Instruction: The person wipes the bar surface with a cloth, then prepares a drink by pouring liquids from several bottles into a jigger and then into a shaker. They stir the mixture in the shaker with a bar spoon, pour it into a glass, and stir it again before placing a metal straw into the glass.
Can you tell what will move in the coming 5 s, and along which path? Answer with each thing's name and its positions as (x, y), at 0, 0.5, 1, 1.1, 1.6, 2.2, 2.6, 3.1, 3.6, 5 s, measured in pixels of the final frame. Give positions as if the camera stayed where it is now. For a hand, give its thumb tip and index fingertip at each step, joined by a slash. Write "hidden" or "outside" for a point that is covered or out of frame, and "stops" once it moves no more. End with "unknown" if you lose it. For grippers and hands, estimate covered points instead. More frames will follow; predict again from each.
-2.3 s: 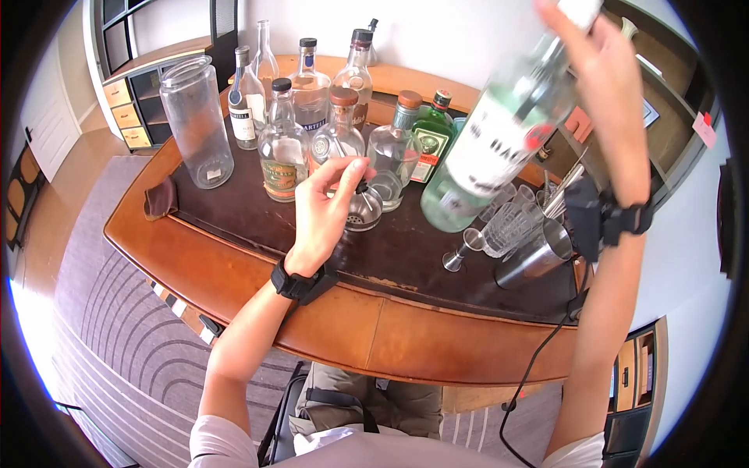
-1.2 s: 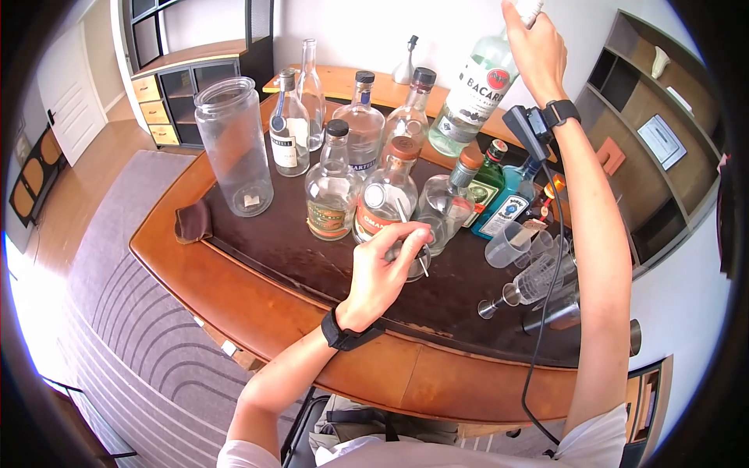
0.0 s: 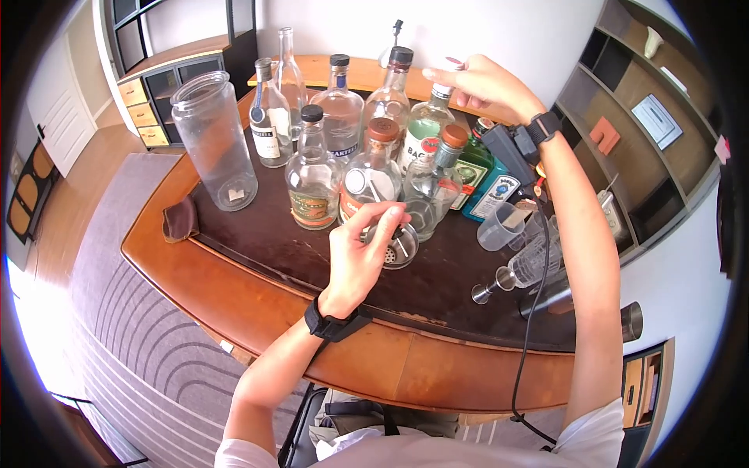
blue Bombay Sapphire gin bottle: (491, 191) (501, 185) (508, 177) (517, 166) (595, 162) (479, 282) (477, 278) (508, 303) (508, 303) (473, 274)
dark blue bottle cap: hidden (529, 136) (534, 130) (546, 118) (537, 155) (514, 219) (512, 223) (529, 236) (552, 254) (532, 226)
metal pour spout with black stopper: (394, 232) (398, 234) (397, 234) (397, 233) (398, 235) (396, 235) (398, 234) (561, 246) (574, 281) (502, 287)
left hand: (394, 214)/(400, 207) (396, 214)/(401, 208) (396, 214)/(402, 208) (397, 215)/(402, 208) (395, 213)/(402, 208) (392, 214)/(400, 207) (394, 213)/(402, 208) (539, 294)/(512, 280) (544, 222)/(536, 193) (521, 229)/(528, 183)
right hand: (428, 71)/(457, 96) (509, 134)/(532, 156) (517, 134)/(525, 151) (528, 122)/(535, 141) (622, 67)/(618, 80) (487, 233)/(502, 225) (483, 242)/(503, 228) (562, 276)/(549, 249) (577, 263)/(559, 272) (498, 283)/(502, 276)

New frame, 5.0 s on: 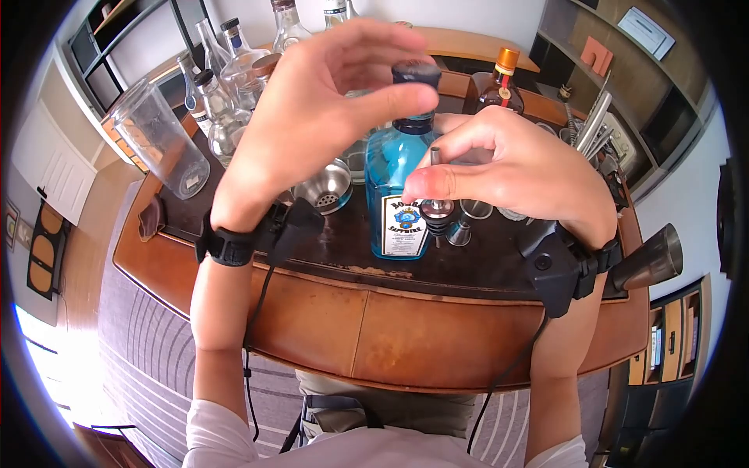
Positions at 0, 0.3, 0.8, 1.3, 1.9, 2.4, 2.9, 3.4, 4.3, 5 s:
blue Bombay Sapphire gin bottle: (401, 197) (405, 194) (407, 194) (407, 194) (407, 194) (407, 194) (407, 194) (407, 194) (416, 202) (358, 240)
dark blue bottle cap: (415, 77) (369, 23) (327, 10) (318, 18) (228, 163) (211, 211) (212, 221) (214, 236) stops
metal pour spout with black stopper: (437, 204) (444, 194) (483, 19) (416, 70) (420, 68) (420, 68) (420, 68) (420, 68) (451, 85) (514, 192)
left hand: (421, 98)/(418, 39) (380, 25)/(362, 11) (345, 6)/(342, 6) (344, 11)/(341, 11) (283, 57)/(268, 29) (218, 219)/(208, 198) (217, 221)/(200, 201) (398, 218)/(343, 118) (448, 237)/(374, 173) (362, 267)/(340, 188)
right hand: (407, 191)/(443, 191) (428, 165)/(443, 185) outside (381, 35)/(404, 70) outside/(459, 13) (616, 67)/(573, 63) (492, 291)/(506, 280) (488, 279)/(482, 262) (461, 282)/(459, 224) (458, 272)/(455, 218)

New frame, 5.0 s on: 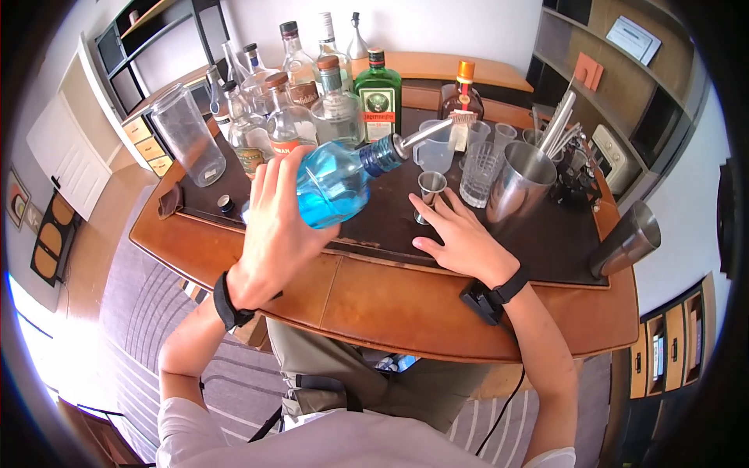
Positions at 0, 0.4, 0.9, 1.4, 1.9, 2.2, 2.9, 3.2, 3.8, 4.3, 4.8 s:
blue Bombay Sapphire gin bottle: (322, 187) (303, 184) (309, 181) (307, 177) (309, 175) (309, 174) (308, 168) (306, 167) (305, 166) (304, 178) (320, 189)
metal pour spout with black stopper: (414, 138) (407, 167) (417, 180) (417, 182) (421, 188) (420, 188) (419, 186) (419, 185) (417, 184) (415, 186) (424, 173)
left hand: (328, 214)/(309, 146) (301, 206)/(317, 146) (301, 205)/(333, 147) (299, 202)/(338, 144) (299, 200)/(345, 142) (298, 199)/(346, 143) (296, 192)/(346, 137) (294, 193)/(344, 137) (293, 194)/(342, 137) (296, 204)/(337, 146) (319, 215)/(336, 150)

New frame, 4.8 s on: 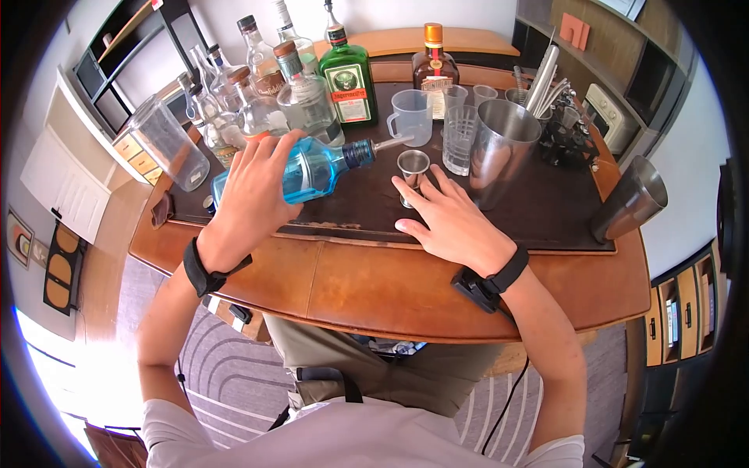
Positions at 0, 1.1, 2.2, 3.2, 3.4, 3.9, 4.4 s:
blue Bombay Sapphire gin bottle: (287, 175) (319, 150) (327, 151) stops
metal pour spout with black stopper: (387, 144) (289, 55) (299, 52) stops
steel double jigger: (412, 178) (412, 178) (412, 178) (412, 178) (412, 178) (411, 173) (413, 160)
left hand: (291, 202)/(297, 134) (338, 156)/(291, 121) (348, 157)/(304, 126) stops
right hand: (403, 223)/(400, 179) (404, 225)/(400, 178) (403, 222)/(400, 175) (401, 221)/(397, 173) (401, 221)/(397, 172) (398, 220)/(397, 171) (397, 209)/(398, 161)

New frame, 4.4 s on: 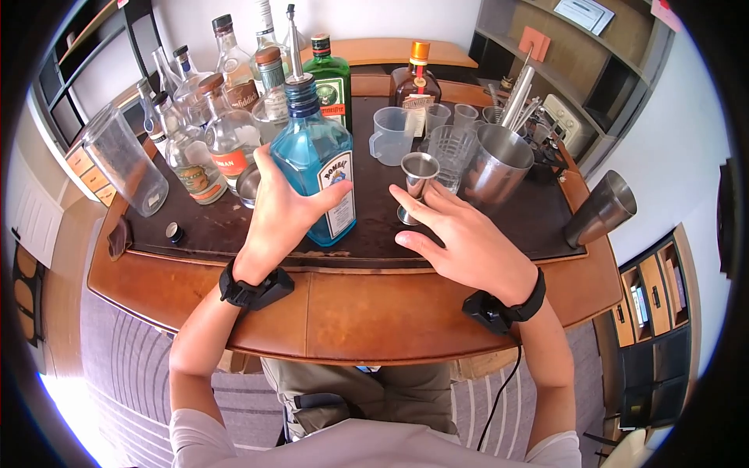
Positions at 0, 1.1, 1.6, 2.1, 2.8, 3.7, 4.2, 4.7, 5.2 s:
blue Bombay Sapphire gin bottle: (317, 175) (317, 177) (317, 176) (317, 177) hidden (304, 172) (247, 186) (247, 192) (251, 186)
metal pour spout with black stopper: (296, 61) (295, 63) (298, 63) (299, 63) hidden (358, 53) (358, 155) (363, 176) (372, 182)
steel double jigger: (415, 187) (479, 139) (478, 127) (483, 133) (460, 133) (391, 200) stops
right hand: (404, 239)/(400, 188) (455, 173)/(469, 120) (453, 177)/(496, 112) (449, 190)/(481, 108) (435, 202)/(445, 114) (383, 253)/(380, 201) (387, 252)/(386, 204) stops

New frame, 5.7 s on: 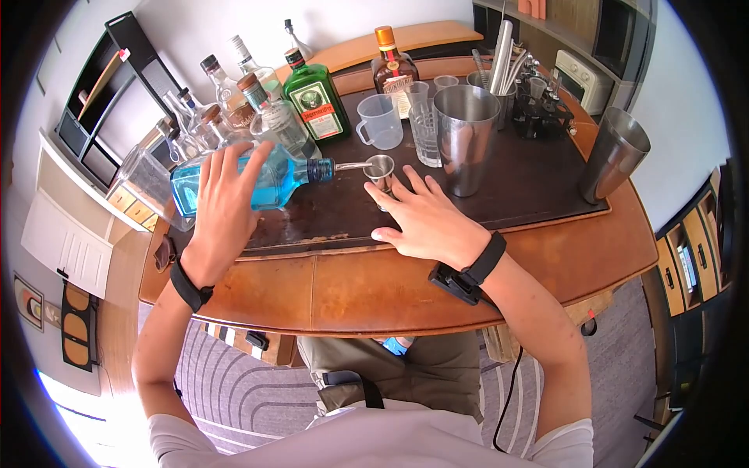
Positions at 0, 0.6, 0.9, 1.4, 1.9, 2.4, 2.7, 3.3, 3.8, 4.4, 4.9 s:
blue Bombay Sapphire gin bottle: (243, 183) (241, 181) (240, 181) (241, 184) (241, 185) (246, 184) (246, 183) (247, 187) (255, 197) (273, 202) (300, 168)
metal pour spout with black stopper: (349, 166) (346, 165) (346, 164) (346, 164) (345, 164) (349, 166) (350, 166) (351, 168) (357, 170) (357, 146) (253, 72)
left hand: (249, 206)/(267, 145) (243, 200)/(264, 142) (243, 200)/(264, 141) (246, 203)/(263, 143) (248, 204)/(263, 145) (250, 205)/(269, 145) (251, 204)/(269, 145) (248, 210)/(269, 146) (258, 216)/(275, 154) (280, 224)/(273, 160) (319, 168)/(278, 141)

